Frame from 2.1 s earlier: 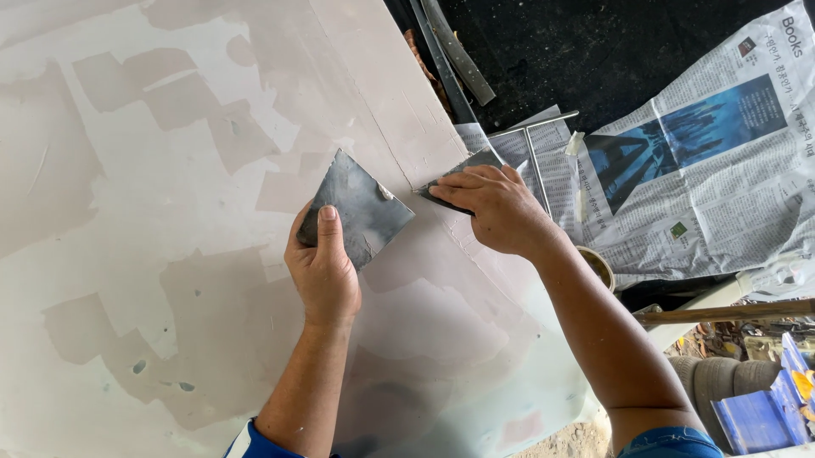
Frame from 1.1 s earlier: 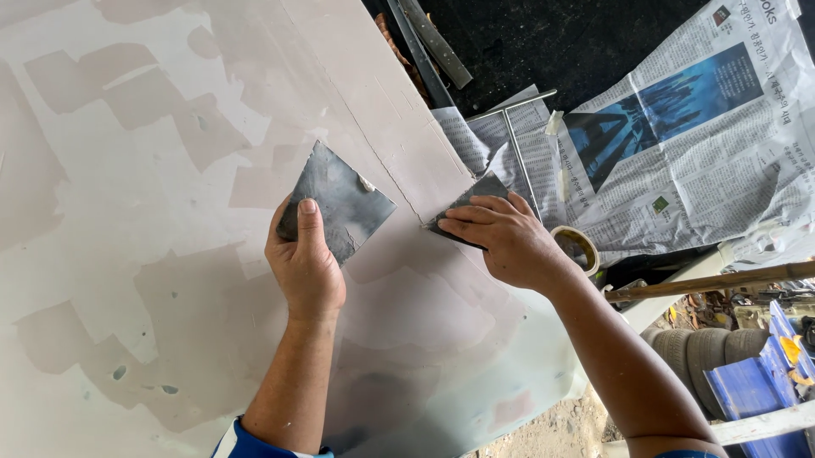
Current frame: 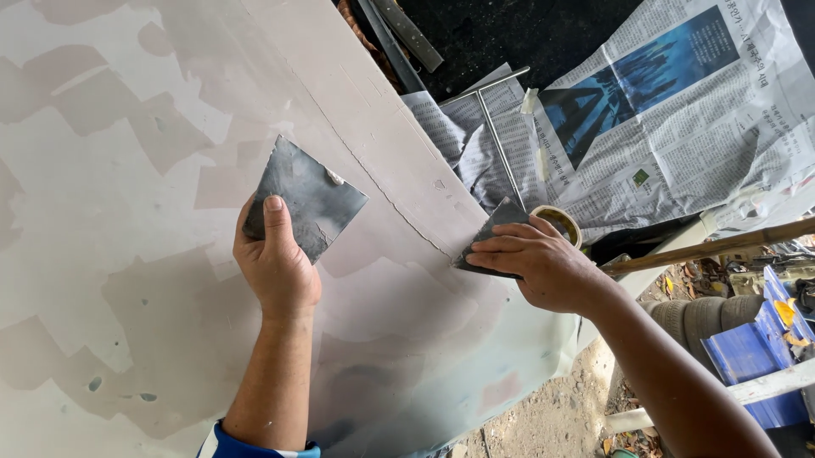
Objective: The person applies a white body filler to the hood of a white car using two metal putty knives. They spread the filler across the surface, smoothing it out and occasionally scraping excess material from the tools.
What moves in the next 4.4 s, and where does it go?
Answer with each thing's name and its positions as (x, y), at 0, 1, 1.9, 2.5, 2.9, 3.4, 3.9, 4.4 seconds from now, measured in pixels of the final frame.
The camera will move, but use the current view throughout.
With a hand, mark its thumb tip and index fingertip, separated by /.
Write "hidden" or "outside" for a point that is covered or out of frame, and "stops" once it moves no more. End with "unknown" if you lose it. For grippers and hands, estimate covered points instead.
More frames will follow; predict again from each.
square metal putty knife: (304, 198) (407, 329) (341, 319) (341, 315) (343, 321) (360, 321) (360, 325) (355, 327)
square metal putty knife: (499, 238) (478, 338) (497, 307) (484, 299) (478, 295) (461, 284) (452, 281) (439, 274)
left hand: (268, 197)/(282, 184) (382, 320)/(396, 297) (311, 317)/(318, 295) (312, 312)/(317, 297) (315, 319)/(320, 301) (331, 318)/(342, 300) (331, 322)/(342, 304) (327, 325)/(338, 307)
right hand: (522, 266)/(467, 257) (495, 411)/(469, 344) (489, 357)/(479, 304) (483, 350)/(470, 301) (476, 346)/(463, 300) (461, 334)/(448, 288) (452, 330)/(439, 284) (439, 322)/(425, 275)

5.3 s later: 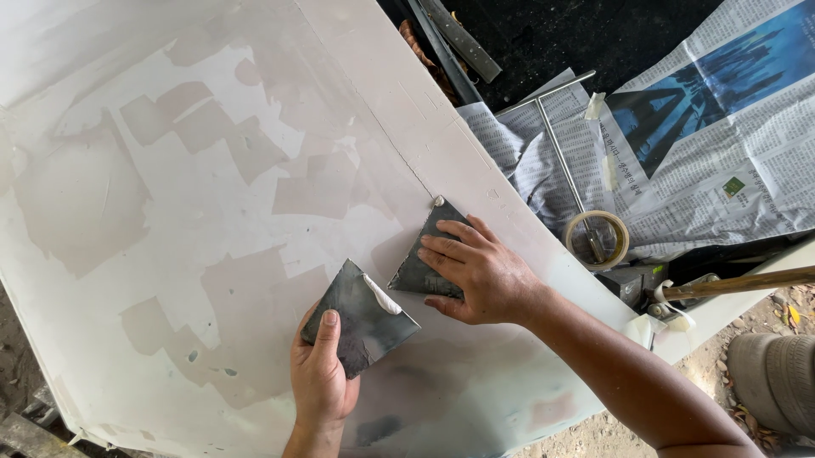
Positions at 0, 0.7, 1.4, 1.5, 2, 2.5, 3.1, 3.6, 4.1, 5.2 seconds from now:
square metal putty knife: (358, 319) (344, 320) (337, 319) (338, 319) (334, 319) (338, 320) (338, 318) (336, 313) (347, 316) hidden
square metal putty knife: (438, 254) (406, 233) (384, 214) (381, 210) (366, 196) (357, 183) (329, 158) (304, 130) (281, 119) (267, 104)
left hand: (327, 312)/(345, 294) (314, 314)/(331, 294) (305, 313)/(326, 291) (306, 312)/(326, 291) (303, 314)/(322, 292) (308, 316)/(324, 294) (306, 314)/(322, 292) (305, 308)/(321, 288) (316, 313)/(326, 294) unknown
right hand: (427, 304)/(424, 254) (396, 283)/(394, 234) (375, 260)/(374, 213) (373, 256)/(371, 209) (358, 243)/(357, 195) (351, 228)/(349, 184) (327, 200)/(323, 156) (305, 169)/(299, 128) (284, 158)/(277, 117) (270, 138)/(266, 104)

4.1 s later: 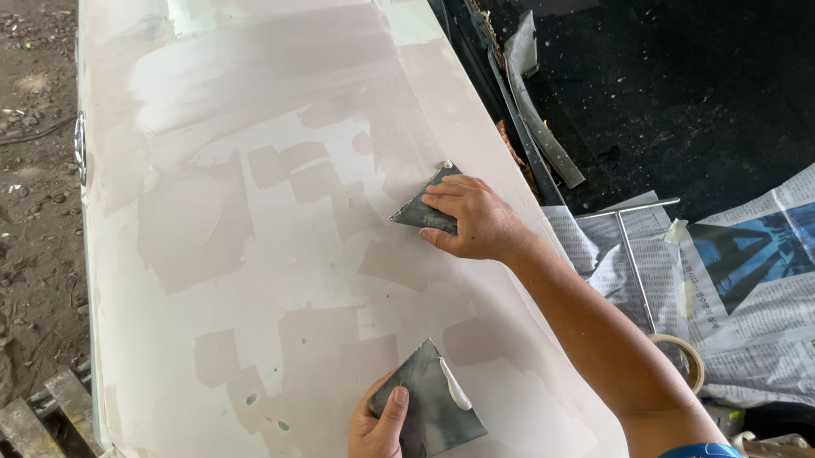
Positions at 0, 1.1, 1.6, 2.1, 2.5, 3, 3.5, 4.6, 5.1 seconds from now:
square metal putty knife: (427, 402) hidden hidden (423, 421) outside outside outside outside outside
square metal putty knife: (434, 202) (423, 186) (412, 147) (529, 179) outside outside (734, 359) (580, 145) (635, 211)
right hand: (426, 236)/(428, 199) (417, 215)/(420, 184) (407, 173)/(410, 144) (513, 233)/(511, 154) outside/(646, 424) outside (752, 377)/(741, 340) (589, 163)/(584, 141) (675, 201)/(650, 164)

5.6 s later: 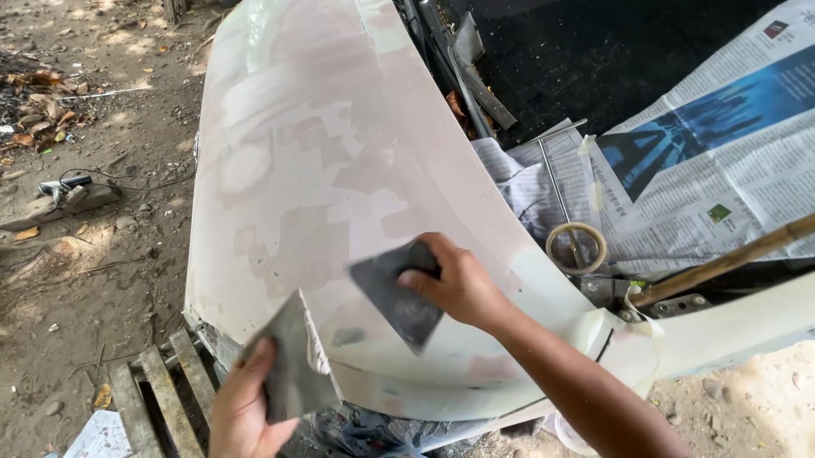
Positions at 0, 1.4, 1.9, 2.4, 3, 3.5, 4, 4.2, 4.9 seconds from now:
square metal putty knife: (295, 360) (273, 371) (283, 360) (295, 373) (287, 396) (309, 363) (333, 364) (329, 375) (428, 413)
square metal putty knife: (401, 293) (329, 388) (376, 340) (351, 397) (360, 431) outside (342, 455) outside outside
left hand: (272, 345)/(303, 323) (242, 369)/(257, 345) (257, 373)/(263, 344) (278, 381)/(276, 353) (242, 406)/(257, 375) (248, 382)/(277, 350) (290, 374)/(301, 330) (272, 373)/(286, 326) (420, 309)/(405, 256)
right hand: (405, 280)/(415, 246) (340, 416)/(319, 366) (377, 360)/(362, 319) (359, 439)/(309, 410) (363, 436)/(350, 419) outside/(339, 418) outside/(328, 405) outside/(323, 410) outside/(411, 455)

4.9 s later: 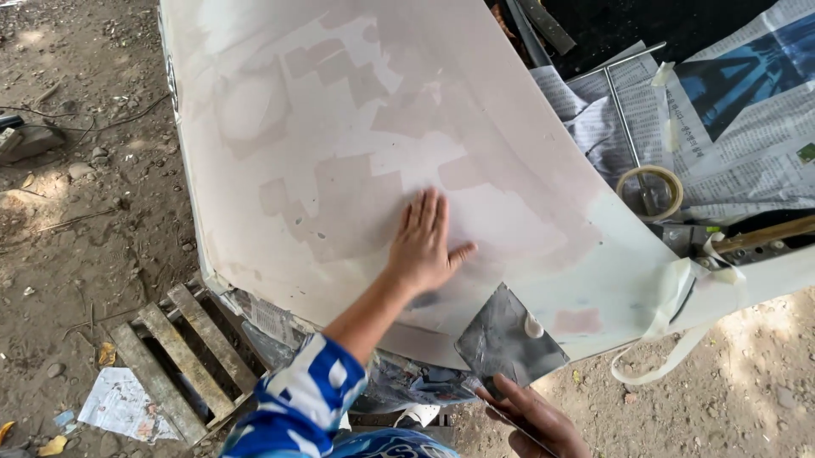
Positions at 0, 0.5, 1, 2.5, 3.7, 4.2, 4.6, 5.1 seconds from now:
square metal putty knife: (508, 341) (537, 340) (551, 330) (594, 314) (530, 311) (500, 309) (472, 311) (460, 304)
square metal putty knife: (512, 419) (545, 415) (562, 410) (596, 389) (555, 378) (531, 375) (502, 373) (497, 366)
left hand: (472, 245)/(440, 195) (475, 190)/(426, 151) (492, 245)/(452, 196) (484, 265)/(440, 218) (297, 271)/(273, 276) (331, 307)/(302, 301) (299, 293)/(275, 291) (303, 292)/(283, 290)
right hand: (514, 432)/(503, 381) (545, 409)/(529, 384) (573, 419)/(551, 374) (622, 403)/(597, 358) (546, 346)/(542, 344) (510, 345)/(516, 348) (482, 343)/(490, 362) (471, 341)/(480, 360)

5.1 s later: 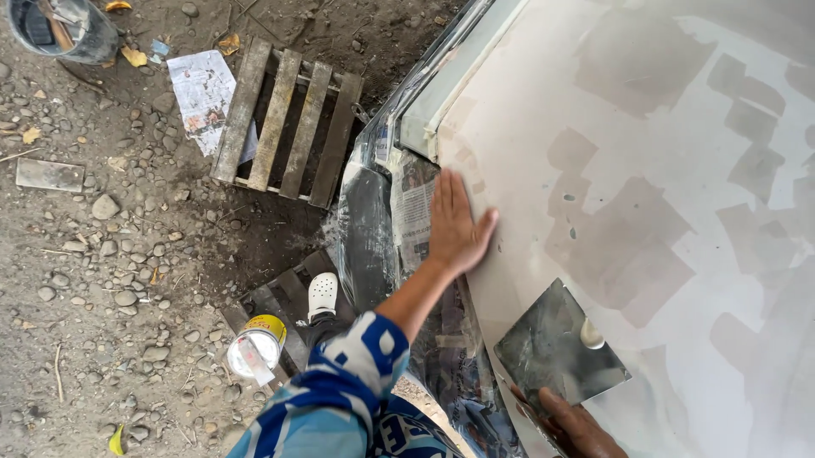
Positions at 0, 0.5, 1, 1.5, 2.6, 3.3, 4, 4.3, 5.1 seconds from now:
square metal putty knife: (560, 349) (559, 321) (388, 266) (361, 298) (319, 262) (325, 261) (335, 256) (327, 257) (347, 211)
square metal putty knife: (541, 425) (549, 400) (496, 354) (414, 305) (431, 167) (416, 151) (413, 144) (425, 137) (353, 200)
left hand: (494, 210)/(453, 171) (478, 306)/(482, 259) (353, 278)/(375, 245) (348, 310)/(352, 281) (308, 268)/(315, 249) (315, 265)/(324, 247) (324, 263)/(333, 246) (317, 261)/(329, 243) (326, 208)/(341, 190)
right hand: (545, 388)/(520, 396) (582, 419)/(547, 369) (526, 381)/(487, 332) (410, 349)/(389, 312) (460, 201)/(429, 199) (445, 184)/(417, 180) (443, 174)/(416, 173) (459, 174)/(428, 171) (366, 238)/(336, 197)

